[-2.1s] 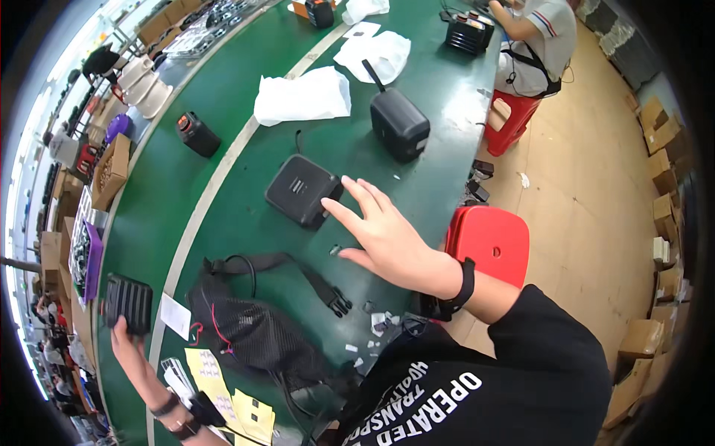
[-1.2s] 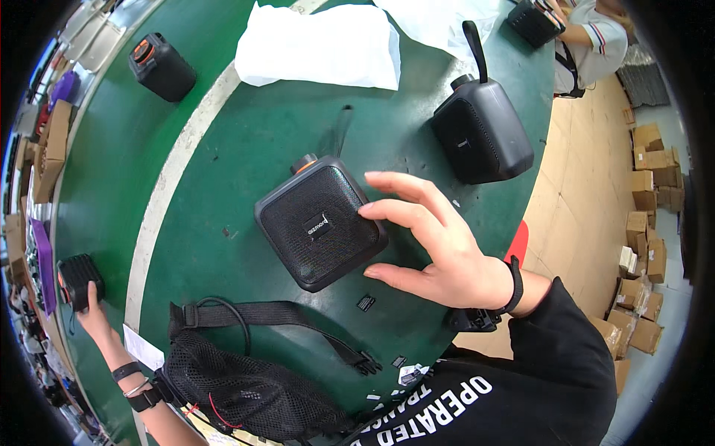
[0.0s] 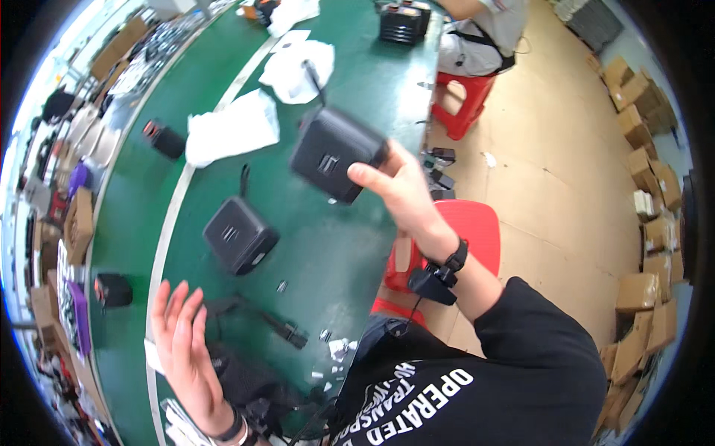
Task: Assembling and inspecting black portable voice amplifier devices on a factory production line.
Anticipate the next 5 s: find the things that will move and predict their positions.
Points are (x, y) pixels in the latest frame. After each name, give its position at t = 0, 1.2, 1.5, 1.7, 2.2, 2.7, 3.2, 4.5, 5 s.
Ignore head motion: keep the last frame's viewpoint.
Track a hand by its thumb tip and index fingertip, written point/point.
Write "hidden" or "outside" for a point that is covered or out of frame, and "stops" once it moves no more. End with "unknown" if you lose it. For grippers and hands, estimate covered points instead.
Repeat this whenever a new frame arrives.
black portable speaker with strap: (337, 154) (341, 129) stops
black portable speaker with strap: (240, 235) (273, 172) (298, 131) (290, 156) (281, 196) stops
left hand: (176, 321)/(165, 284) outside outside outside/(285, 442) outside (286, 442)/outside outside outside outside
right hand: (351, 166)/(355, 140) (279, 186)/(270, 138) (306, 134)/(293, 101) (288, 153)/(274, 123) (313, 252)/(295, 237) (309, 263)/(299, 242) (310, 275)/(296, 256) outside outside

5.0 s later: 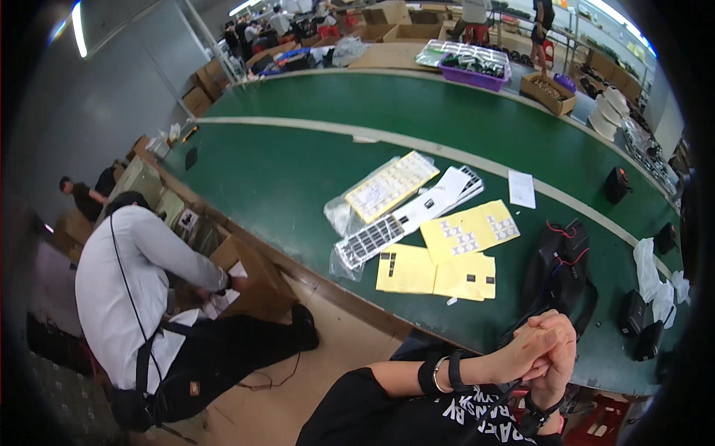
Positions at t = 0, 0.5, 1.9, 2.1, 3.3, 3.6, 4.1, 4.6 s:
left hand: (548, 328)/(542, 360) (530, 305)/(532, 300) (527, 393)/(569, 353) (558, 351)/(562, 321) (591, 339)/(606, 312) (629, 315)/(644, 263) (551, 269)/(556, 259) (566, 308)/(571, 297)
right hand: (557, 343)/(538, 325) (517, 322)/(517, 325) (544, 318)/(537, 329) (567, 328)/(543, 332) (617, 337)/(606, 328) unknown

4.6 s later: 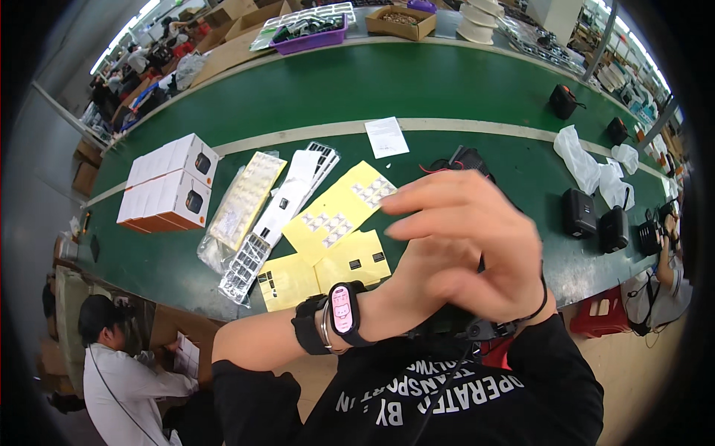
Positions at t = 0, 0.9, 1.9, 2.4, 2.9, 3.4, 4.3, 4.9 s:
left hand: (483, 272)/(487, 255) (569, 273)/(579, 243) (481, 255)/(475, 247) (474, 248)/(470, 240) (482, 252)/(475, 240) (455, 246)/(458, 241) (482, 257)/(471, 246) (483, 257)/(471, 246)
right hand: (429, 304)/(413, 225) (622, 168)/(594, 209) (478, 276)/(488, 186) (383, 371)/(389, 300) (384, 366)/(394, 286) (374, 370)/(376, 290) (386, 372)/(396, 290) (389, 379)/(394, 304)

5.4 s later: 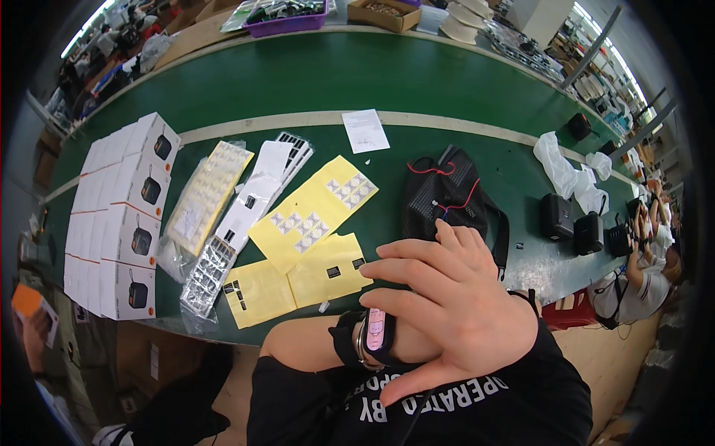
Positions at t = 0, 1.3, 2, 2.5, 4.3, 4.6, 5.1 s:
white paper slip: (365, 130) (365, 130) (365, 130) (365, 130) (408, 128) (355, 83) (498, 75)
left hand: (403, 286)/(409, 275) (508, 272)/(502, 141) (569, 249)/(568, 252) (541, 247)/(573, 207) (387, 147)/(378, 132) (350, 116)/(323, 88) (372, 104)/(367, 107)
right hand: (390, 395)/(385, 299) (572, 312)/(552, 214) (577, 328)/(527, 286) (558, 249)/(533, 215) (622, 402)/(603, 398) (639, 379)/(623, 379) unknown

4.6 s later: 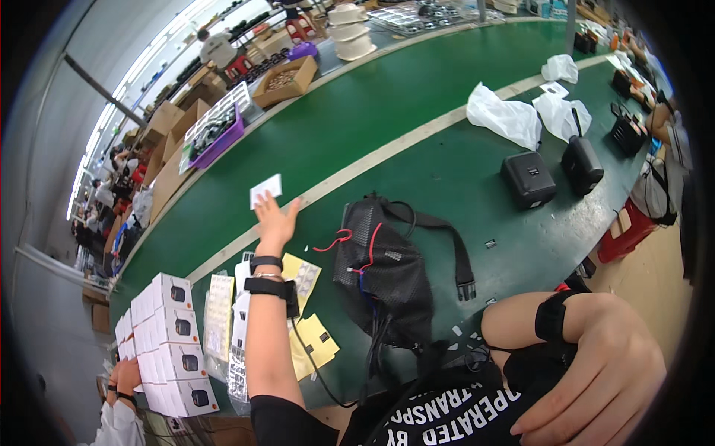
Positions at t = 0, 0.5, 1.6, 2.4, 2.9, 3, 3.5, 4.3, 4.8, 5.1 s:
white paper slip: (266, 191) (367, 101) stops
white foam wrapping bag: (503, 116) (503, 116) (502, 103) (545, 21) stops
white foam wrapping bag: (562, 116) (562, 116) (562, 116) (565, 126) (561, 120) (554, 120) (528, 27) (521, 41) (491, 30) (491, 30)
small white leaflet with product picture: (554, 89) (554, 89) (554, 89) (554, 89) (554, 89) (554, 89) (554, 89) (554, 89) (516, 77) (493, 73)
left hand: (295, 203)/(265, 191) (284, 201)/(293, 197) (329, 345)/(326, 337) (328, 354)/(324, 348) (326, 347)/(325, 344) (330, 345)/(331, 344) (332, 332)/(334, 339) (332, 336)/(334, 335) (326, 336)/(326, 332) (324, 351)/(323, 345)

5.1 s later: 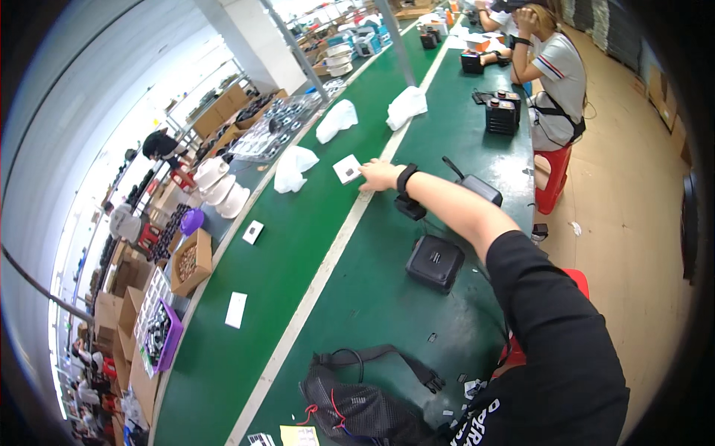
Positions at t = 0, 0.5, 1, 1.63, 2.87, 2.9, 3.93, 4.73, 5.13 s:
small white leaflet with product picture: (349, 169) (429, 227) stops
right hand: (360, 191)/(361, 173) (372, 367)/(346, 351) (350, 345)/(346, 331) (346, 354)/(352, 345) (353, 357)/(352, 345) (353, 358)/(351, 346) unknown

